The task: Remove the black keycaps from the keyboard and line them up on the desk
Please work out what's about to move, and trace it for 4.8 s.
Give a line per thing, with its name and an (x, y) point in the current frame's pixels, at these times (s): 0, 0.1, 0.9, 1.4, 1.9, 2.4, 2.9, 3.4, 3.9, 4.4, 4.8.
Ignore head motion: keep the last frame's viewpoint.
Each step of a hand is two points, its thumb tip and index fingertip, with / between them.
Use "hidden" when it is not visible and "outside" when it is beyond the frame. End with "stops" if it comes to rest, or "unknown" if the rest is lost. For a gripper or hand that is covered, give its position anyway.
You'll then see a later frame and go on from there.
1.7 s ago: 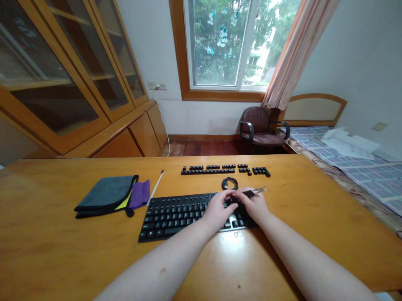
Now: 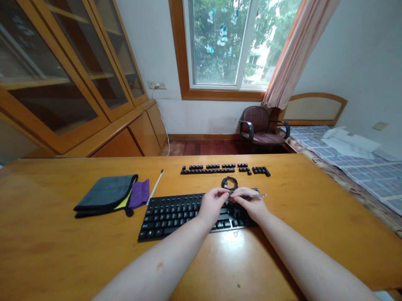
wire keycap puller: (252, 196) (254, 198) (242, 201) hidden hidden hidden (246, 188) (237, 197) (239, 199) (247, 191) (245, 190)
black keycap: (229, 194) (229, 193) (228, 194) (247, 171) stops
left hand: (229, 194)/(230, 192) (228, 193)/(229, 191) (229, 193)/(227, 192) (230, 191)/(228, 191) (229, 193)/(228, 193) (230, 193)/(228, 193) (237, 211)/(229, 192) (237, 210)/(230, 193) (238, 213)/(229, 193) (232, 203)/(231, 194) (231, 203)/(231, 196)
right hand: (235, 197)/(232, 199) (239, 195)/(233, 201) (233, 200)/(227, 194) (249, 173)/(245, 170) (247, 175)/(247, 175) (250, 171)/(250, 172) (238, 186)/(237, 196) (225, 201)/(228, 204) (229, 199)/(231, 203) (238, 188)/(234, 193) (236, 189)/(232, 195)

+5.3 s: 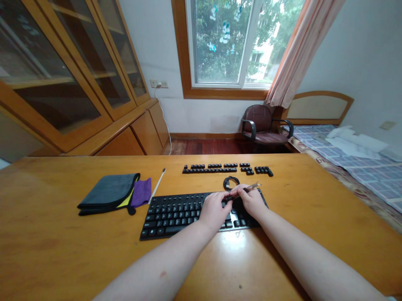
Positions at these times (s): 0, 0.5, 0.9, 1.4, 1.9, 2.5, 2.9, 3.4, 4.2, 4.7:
wire keycap puller: (246, 190) (245, 191) (245, 197) (250, 189) hidden hidden hidden hidden (246, 192) (240, 199)
black keyboard: (205, 213) (205, 213) (205, 213) (205, 213) (205, 213) (205, 213) (205, 213) (205, 213) (216, 222) (217, 221)
black keycap: hidden hidden (224, 202) (229, 195) (241, 182) (242, 174) stops
left hand: (230, 202)/(232, 195) (230, 203)/(233, 197) (231, 205)/(235, 198) (229, 198)/(233, 191) (227, 196)/(228, 190) (230, 198)/(229, 187) (229, 198)/(229, 188) (229, 199)/(230, 189) (240, 222)/(240, 201) (245, 224)/(239, 200)
right hand: (236, 188)/(232, 194) (236, 187)/(231, 195) (232, 197)/(230, 203) (242, 185)/(235, 197) (244, 184)/(238, 182) (244, 178)/(240, 175) (244, 176)/(243, 176) (245, 173)/(245, 172) (240, 193)/(241, 198) (233, 205)/(236, 209)

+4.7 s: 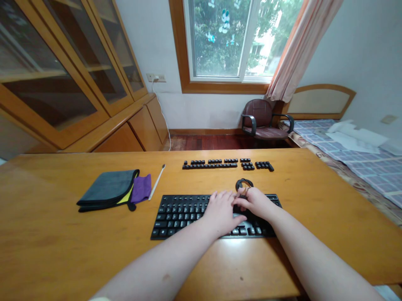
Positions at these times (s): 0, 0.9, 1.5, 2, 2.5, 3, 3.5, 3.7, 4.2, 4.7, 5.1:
wire keycap puller: (241, 194) (247, 200) (248, 202) (246, 201) (245, 197) (248, 198) (249, 199) (255, 193) (255, 184) (244, 197) (248, 185)
wide black keycap: hidden hidden hidden hidden hidden hidden hidden hidden (236, 209) (234, 196) (238, 185)
left hand: (246, 218)/(239, 195) (247, 218)/(238, 195) (247, 218)/(238, 194) (247, 217)/(238, 195) (248, 220)/(239, 194) (248, 219)/(240, 195) (249, 220)/(240, 195) (249, 220)/(240, 195) (244, 216)/(242, 211) (235, 195)/(235, 204) (232, 191)/(235, 189)
right hand: (234, 201)/(236, 204) (236, 209)/(238, 210) (237, 208)/(241, 212) (237, 213)/(235, 213) (238, 208)/(240, 210) (238, 208)/(236, 209) (240, 207)/(239, 209) (245, 200)/(244, 201) (249, 186)/(247, 190) (237, 200)/(232, 193) (241, 183)/(237, 180)

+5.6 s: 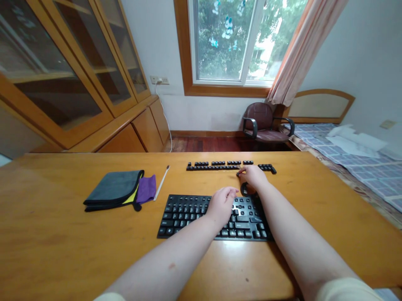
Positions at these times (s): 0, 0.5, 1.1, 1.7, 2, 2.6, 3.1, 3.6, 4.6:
wire keycap puller: hidden hidden (245, 167) (245, 167) (245, 167) (245, 164) (250, 193) (243, 202) (255, 188)
left hand: (234, 191)/(239, 193) (234, 191)/(240, 194) (234, 191)/(240, 194) (233, 191)/(239, 195) (233, 191)/(239, 195) (232, 189)/(239, 193) (225, 185)/(233, 189) (225, 186)/(233, 189) (241, 199)/(240, 188)
right hand: (239, 175)/(239, 174) (242, 172)/(241, 171) (243, 171)/(242, 170) (243, 171)/(242, 168) (243, 171)/(242, 168) (242, 167)/(242, 167) (240, 197)/(246, 209) (233, 205)/(237, 211) (245, 184)/(241, 191)

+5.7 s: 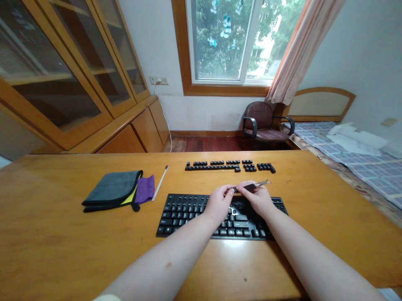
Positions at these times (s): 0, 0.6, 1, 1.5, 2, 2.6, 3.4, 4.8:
wire keycap puller: (250, 187) (249, 190) (246, 191) hidden hidden hidden (236, 193) (250, 187)
black keycap: (234, 190) (230, 188) (232, 189) (239, 164) (232, 171) stops
left hand: (234, 190)/(237, 189) (227, 188)/(230, 185) (229, 188)/(230, 184) (227, 186)/(227, 181) (228, 186)/(228, 182) (228, 186)/(228, 182) (224, 185)/(226, 182) (234, 193)/(234, 187)
right hand: (239, 188)/(237, 191) (242, 192)/(237, 199) (237, 192)/(234, 184) (239, 167)/(239, 164) (233, 172)/(234, 172) (233, 167)/(234, 167) (226, 195)/(230, 205) (241, 182)/(235, 187)

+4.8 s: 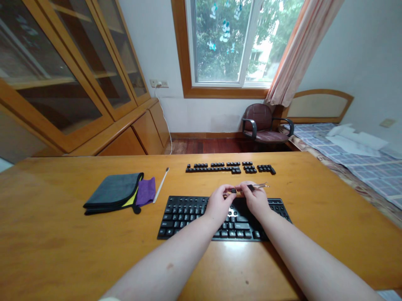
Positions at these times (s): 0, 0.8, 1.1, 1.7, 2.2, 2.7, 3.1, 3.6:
left hand: (234, 194)/(234, 189) (232, 190)/(234, 187) (232, 190)/(234, 187) (233, 193)/(234, 185) (232, 191)/(229, 184) (231, 191)/(232, 185) (231, 192)/(231, 184) (228, 187)/(230, 182)
right hand: (241, 184)/(236, 189) (240, 187)/(234, 189) (237, 192)/(233, 192) (239, 190)/(234, 190) (240, 188)/(232, 190) (240, 185)/(231, 189) (240, 185)/(231, 188) (238, 192)/(231, 195)

